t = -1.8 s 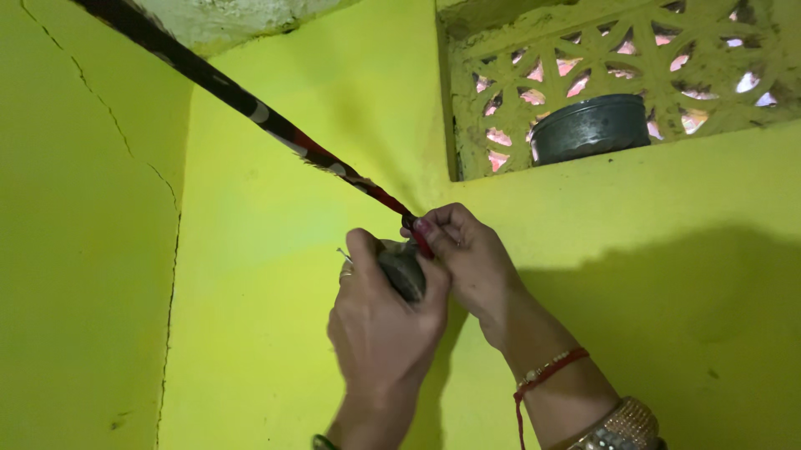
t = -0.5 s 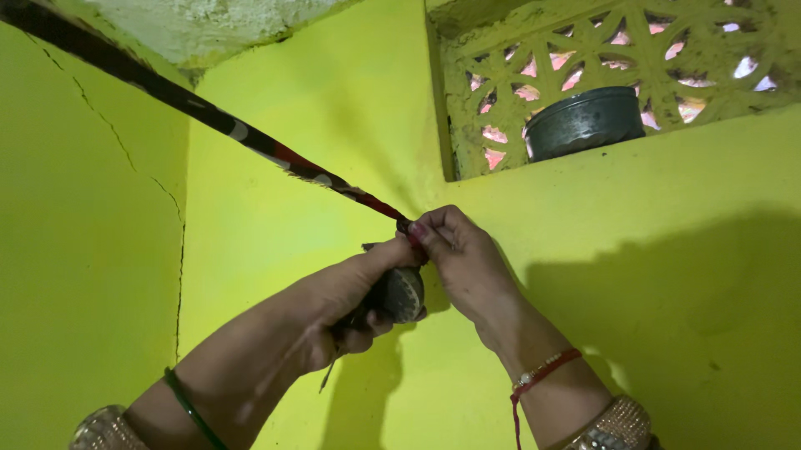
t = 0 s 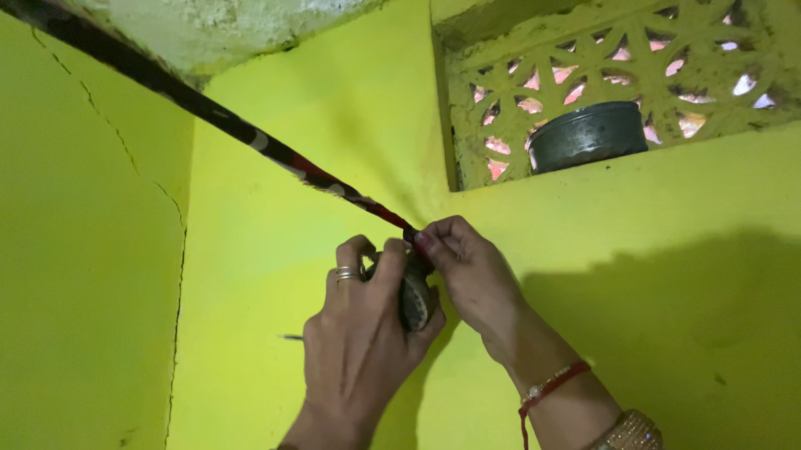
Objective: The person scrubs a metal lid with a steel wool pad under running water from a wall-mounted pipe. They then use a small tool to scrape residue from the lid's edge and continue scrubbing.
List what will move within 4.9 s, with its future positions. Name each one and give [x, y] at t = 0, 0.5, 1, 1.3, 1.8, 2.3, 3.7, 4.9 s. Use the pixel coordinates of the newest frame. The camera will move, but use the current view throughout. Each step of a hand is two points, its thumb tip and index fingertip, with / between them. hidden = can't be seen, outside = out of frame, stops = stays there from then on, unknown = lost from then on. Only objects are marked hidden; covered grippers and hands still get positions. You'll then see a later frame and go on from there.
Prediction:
round dark metal shower head: [414, 297] [401, 277] [385, 274] [404, 301] [377, 280] [405, 303] [389, 279] [410, 300]
black and red patterned cloth strip: [259, 140] [259, 140] [248, 134] [243, 137] [240, 131] [238, 130] [266, 135] [247, 122]
thin metal scraping tool: [294, 337] [289, 327] [285, 317] [282, 311] [284, 314] [285, 317] hidden [296, 294]
left hand: [435, 298]/[398, 249] [427, 250]/[389, 262] [417, 248]/[380, 267] [430, 298]/[391, 259] [392, 249]/[383, 287] [430, 297]/[396, 249] [424, 258]/[380, 271] [430, 288]/[410, 249]

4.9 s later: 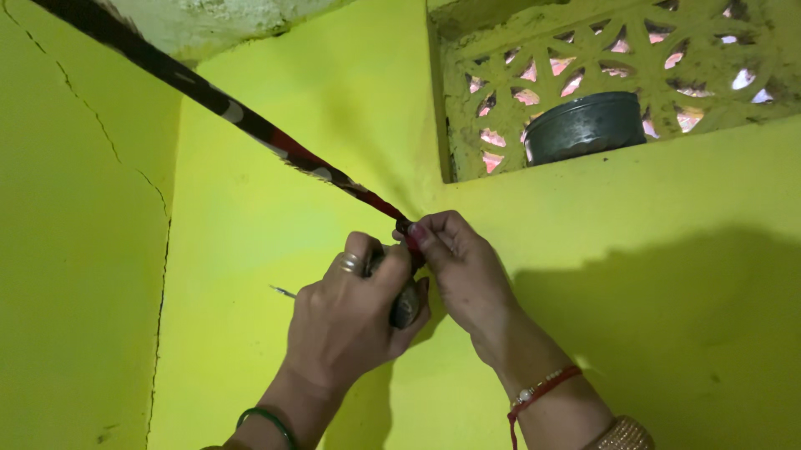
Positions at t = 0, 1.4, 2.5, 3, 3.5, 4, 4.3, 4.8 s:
round dark metal shower head: [403, 300] [406, 279] [400, 294] [395, 298] [408, 294] [395, 296] [392, 290] [395, 297]
black and red patterned cloth strip: [233, 112] [244, 103] [235, 247] stops
thin metal scraping tool: [284, 292] hidden hidden hidden hidden [256, 352] [252, 353] [247, 355]
left hand: [423, 287]/[403, 246] [377, 252]/[374, 272] [387, 251]/[397, 280] [367, 271]/[373, 279] [380, 275]/[382, 301] [372, 302]/[373, 277] [369, 292]/[369, 280] [358, 289]/[353, 293]
right hand: [420, 233]/[407, 242] [423, 230]/[412, 241] [438, 244]/[437, 235] [404, 308]/[422, 278] [417, 304]/[435, 282] [408, 313]/[414, 264] [405, 317]/[423, 258] [415, 282]/[390, 287]

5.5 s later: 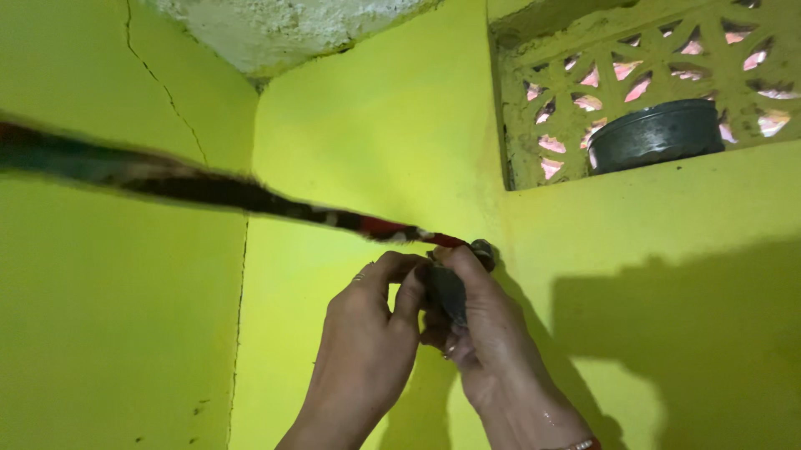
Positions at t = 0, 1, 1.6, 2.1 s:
round dark metal shower head: [447, 290] [470, 297] [446, 284] [467, 294]
thin metal scraping tool: hidden [321, 365] [289, 370] hidden
left hand: [417, 275]/[416, 263] [425, 279]/[412, 268] [395, 265]/[387, 267] [414, 267]/[400, 265]
right hand: [446, 256]/[437, 276] [502, 274]/[458, 264] [458, 253]/[447, 264] [485, 261]/[463, 266]

